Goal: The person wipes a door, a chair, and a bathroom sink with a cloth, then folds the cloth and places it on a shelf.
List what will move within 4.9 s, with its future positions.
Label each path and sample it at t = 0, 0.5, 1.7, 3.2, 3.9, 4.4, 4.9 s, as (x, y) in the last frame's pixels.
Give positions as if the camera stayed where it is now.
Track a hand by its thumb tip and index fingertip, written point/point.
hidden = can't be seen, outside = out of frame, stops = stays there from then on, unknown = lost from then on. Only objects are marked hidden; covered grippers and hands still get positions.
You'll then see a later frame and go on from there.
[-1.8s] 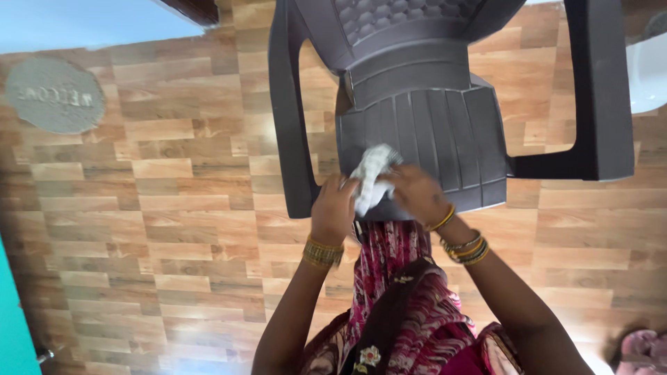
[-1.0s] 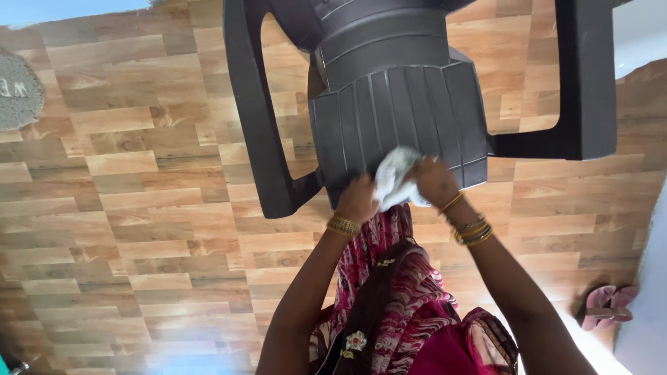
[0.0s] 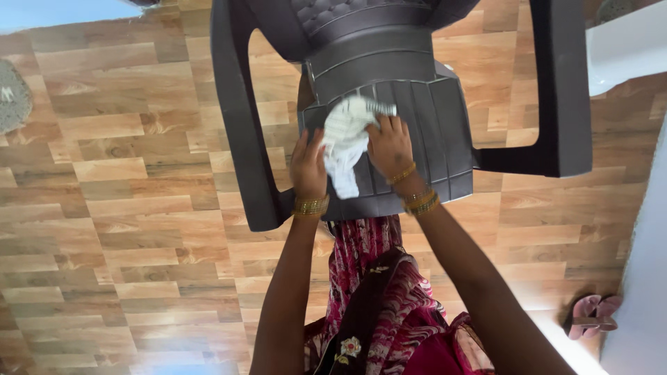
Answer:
white striped cloth: (348, 138) (388, 174) (395, 176) (400, 149) (377, 133) (378, 187) (353, 230)
left hand: (322, 150)/(321, 136) (369, 196)/(369, 192) (367, 182)/(385, 174) (378, 182)/(390, 158) (356, 158)/(358, 142) (357, 207)/(361, 203) (350, 244)/(353, 236)
right hand: (369, 141)/(367, 132) (386, 178)/(377, 171) (413, 160)/(400, 155) (412, 159)/(410, 155) (385, 151)/(378, 142) (378, 201)/(370, 192) (348, 242)/(344, 227)

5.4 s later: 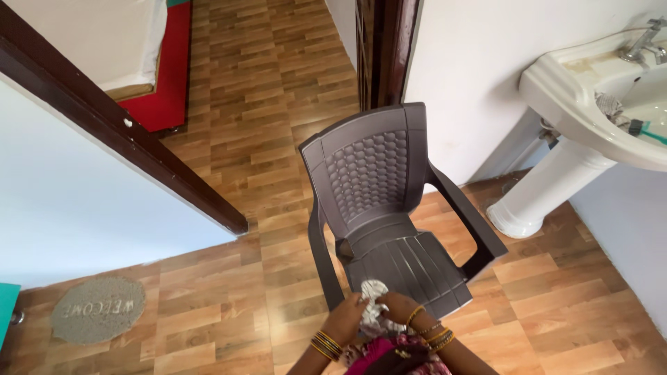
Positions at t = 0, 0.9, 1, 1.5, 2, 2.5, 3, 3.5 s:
white striped cloth: (374, 307) (411, 306) (415, 304) (438, 300) (451, 300) (496, 321) (543, 314) (620, 196)
left hand: (363, 310)/(367, 300) (399, 332)/(398, 308) (407, 330)/(404, 306) (436, 322)/(432, 298) (451, 322)/(447, 298) (494, 341)/(495, 323) (531, 340)/(533, 331) (581, 196)/(592, 188)
right hand: (379, 313)/(373, 301) (429, 314)/(419, 306) (432, 315)/(423, 307) (451, 317)/(441, 310) (464, 322)/(454, 313) (511, 334)/(500, 325) (566, 321)/(554, 309) (653, 202)/(642, 185)

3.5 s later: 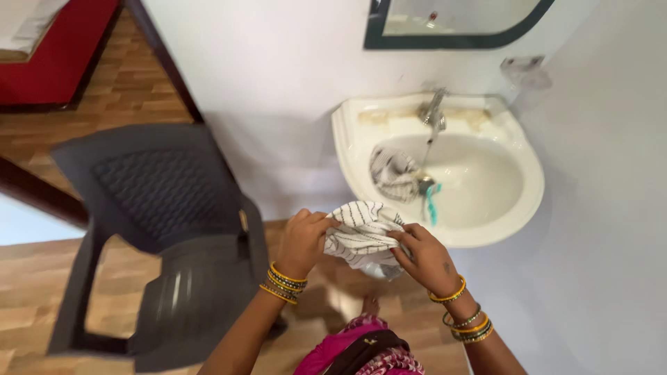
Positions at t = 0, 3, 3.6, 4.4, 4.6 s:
white striped cloth: (365, 235) outside outside (447, 4) outside
left hand: (326, 228)/(339, 223) outside (409, 10)/outside (416, 38)/(437, 14) (405, 19)/outside
right hand: (395, 247)/(392, 229) outside outside (474, 12)/(469, 2) outside

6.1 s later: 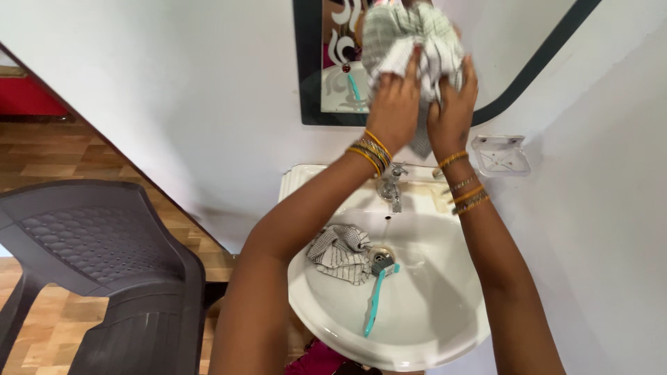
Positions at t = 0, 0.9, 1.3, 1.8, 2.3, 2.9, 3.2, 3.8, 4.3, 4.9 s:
white striped cloth: (425, 63) (506, 12) (482, 68) (379, 49) (441, 50) (362, 111) (294, 150) outside outside outside
left hand: (411, 102)/(410, 75) (463, 63)/(476, 32) (445, 106)/(449, 92) (362, 98)/(350, 59) (389, 93)/(402, 63) (353, 148)/(347, 128) (307, 201)/(288, 167) outside outside outside
right hand: (438, 101)/(440, 77) (520, 48)/(535, 2) (477, 90)/(501, 68) (390, 71)/(381, 48) (468, 74)/(472, 51) (375, 134)/(376, 117) (325, 170)/(321, 146) outside outside outside

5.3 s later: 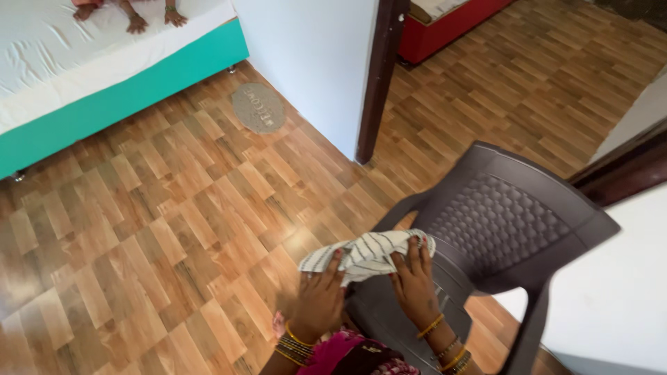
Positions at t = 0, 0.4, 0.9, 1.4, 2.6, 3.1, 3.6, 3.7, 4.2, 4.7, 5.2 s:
white striped cloth: (369, 255) (352, 218) (327, 198) (360, 155) (466, 130) (485, 112) (504, 77) (501, 75) (542, 64) (561, 61) (564, 27)
left hand: (343, 288)/(342, 264) (316, 241)/(324, 221) (289, 210)/(302, 190) (325, 158)/(339, 145) (434, 121)/(451, 115) (457, 105)/(474, 97) (479, 75)/(491, 67) (479, 74)/(489, 67) (518, 62)/(529, 57) (542, 56)/(555, 50) (542, 38)/(549, 28)
right hand: (392, 269)/(392, 253) (369, 240)/(375, 222) (339, 223)/(346, 212) (365, 177)/(375, 167) (463, 149)/(476, 147) (482, 133)/(494, 130) (504, 92)/(514, 90) (504, 87)/(512, 87) (546, 74)/(555, 72) (562, 76)/(569, 74) (571, 34)/(575, 31)

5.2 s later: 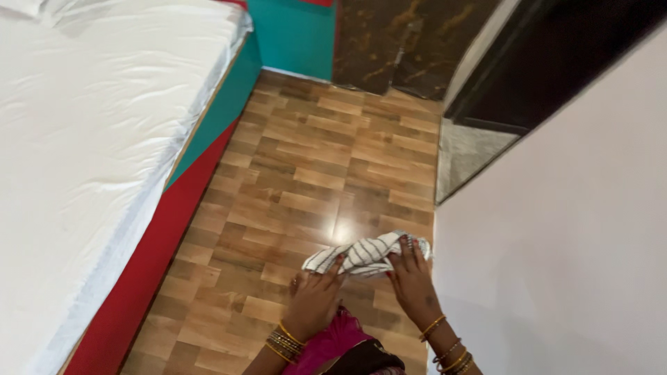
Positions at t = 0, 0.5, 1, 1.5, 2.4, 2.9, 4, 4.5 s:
white striped cloth: (368, 255) (342, 209) (343, 178) (362, 120) (362, 280) (282, 285) (338, 193) (543, 178)
left hand: (342, 301)/(345, 271) (325, 242)/(328, 212) (323, 201)/(326, 180) (340, 150)/(349, 124) (345, 305)/(343, 288) (292, 323)/(289, 294) (327, 235)/(312, 208) (496, 177)/(522, 155)
right hand: (389, 271)/(391, 254) (373, 221)/(375, 207) (371, 184)/(371, 172) (392, 135)/(397, 119) (368, 297)/(381, 272) (315, 303)/(307, 293) (369, 217)/(367, 200) (552, 174)/(566, 168)

